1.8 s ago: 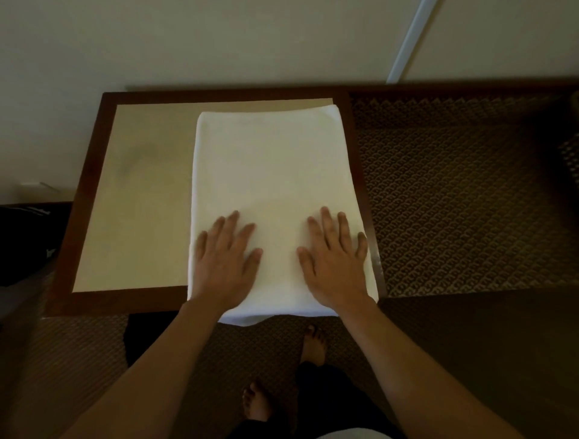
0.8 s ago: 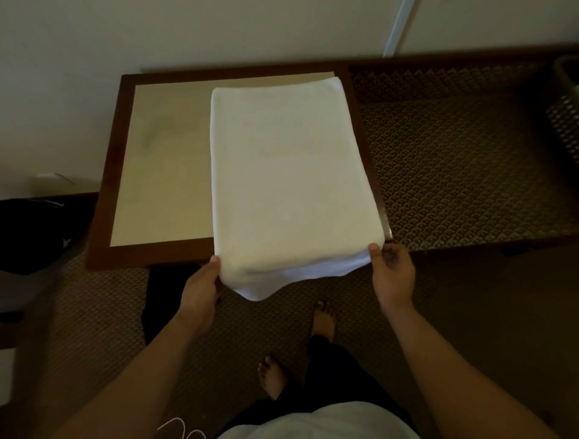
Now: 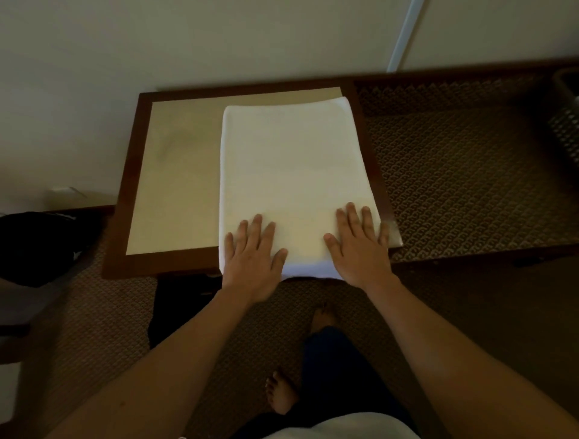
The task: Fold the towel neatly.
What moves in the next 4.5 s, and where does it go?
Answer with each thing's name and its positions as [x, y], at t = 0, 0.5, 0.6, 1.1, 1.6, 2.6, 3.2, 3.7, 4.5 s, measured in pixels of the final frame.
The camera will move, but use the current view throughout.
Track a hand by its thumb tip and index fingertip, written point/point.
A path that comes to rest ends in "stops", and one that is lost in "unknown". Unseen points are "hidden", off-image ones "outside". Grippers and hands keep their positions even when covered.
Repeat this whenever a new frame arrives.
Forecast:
white hotel towel: [294, 188] [296, 191] [295, 179] [287, 159] [289, 173] [292, 194] [293, 181] [298, 205] [301, 223]
left hand: [281, 247]/[270, 219] [266, 143]/[247, 126] [262, 123]/[242, 109] [252, 83]/[235, 85] [221, 137]/[216, 127] [224, 269]/[232, 266] [237, 275]/[239, 268] [241, 302]/[235, 296] [217, 340]/[226, 310]
right hand: [331, 234]/[342, 207] [328, 136]/[339, 115] [327, 116]/[338, 98] [316, 77]/[326, 82] [332, 131]/[343, 118] [376, 254]/[378, 258] [365, 265]/[365, 251] [378, 282]/[372, 273] [410, 309]/[398, 279]

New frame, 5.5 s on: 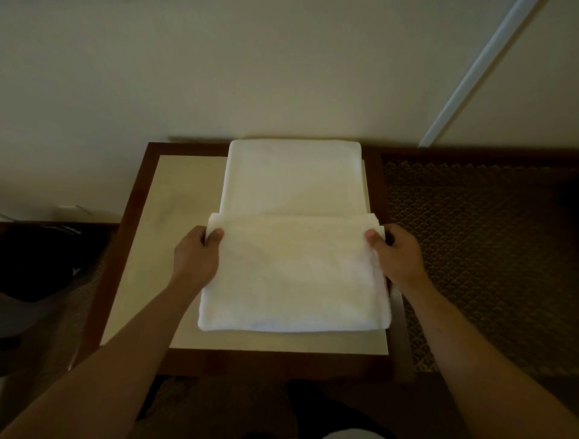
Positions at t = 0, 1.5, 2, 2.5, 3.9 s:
white hotel towel: [294, 240] [293, 229] [292, 232] [286, 234] [277, 257]
left hand: [216, 229]/[215, 241] [282, 266]/[279, 240] [233, 324]/[229, 283] [199, 290]/[203, 278] [275, 258]/[268, 234]
right hand: [370, 231]/[369, 237] [312, 277]/[322, 247] [353, 323]/[358, 278] [371, 309]/[369, 284] [324, 219]/[331, 203]

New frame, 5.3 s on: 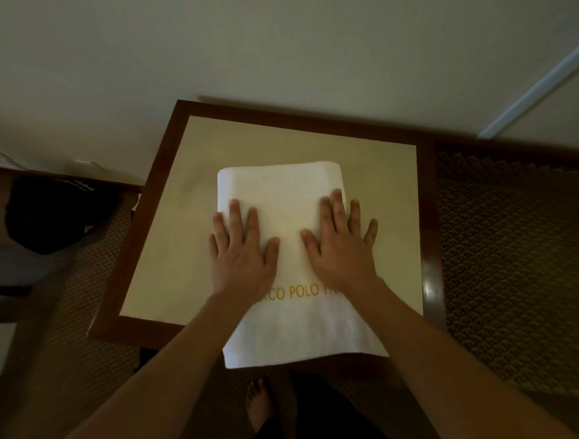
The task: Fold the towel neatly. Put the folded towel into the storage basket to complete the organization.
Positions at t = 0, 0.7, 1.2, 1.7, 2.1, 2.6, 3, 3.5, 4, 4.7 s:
white hotel towel: [291, 267] [289, 285] [287, 336] [385, 391] outside outside outside outside outside outside
left hand: [275, 238]/[250, 209] [249, 239]/[221, 231] [251, 300]/[230, 288] [352, 356]/[332, 325] outside outside outside outside outside outside
right hand: [305, 229]/[327, 197] [307, 245]/[331, 257] [321, 308]/[327, 311] [448, 403]/[447, 385] outside outside unknown

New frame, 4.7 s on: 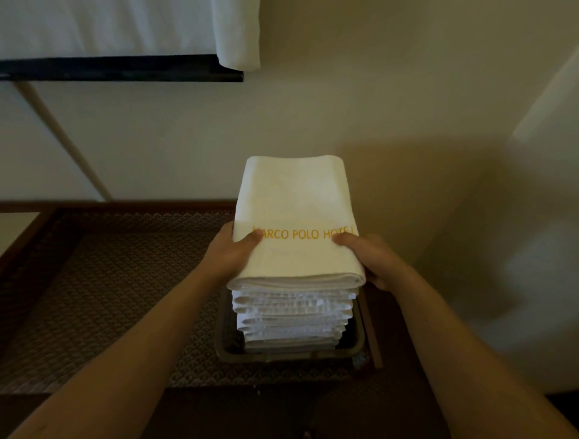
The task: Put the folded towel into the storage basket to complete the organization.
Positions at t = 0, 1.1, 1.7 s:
left hand: [259, 226]/[244, 223] [292, 205]/[279, 188] [296, 234]/[277, 209]
right hand: [332, 240]/[333, 246] [317, 203]/[332, 186] [301, 229]/[317, 204]

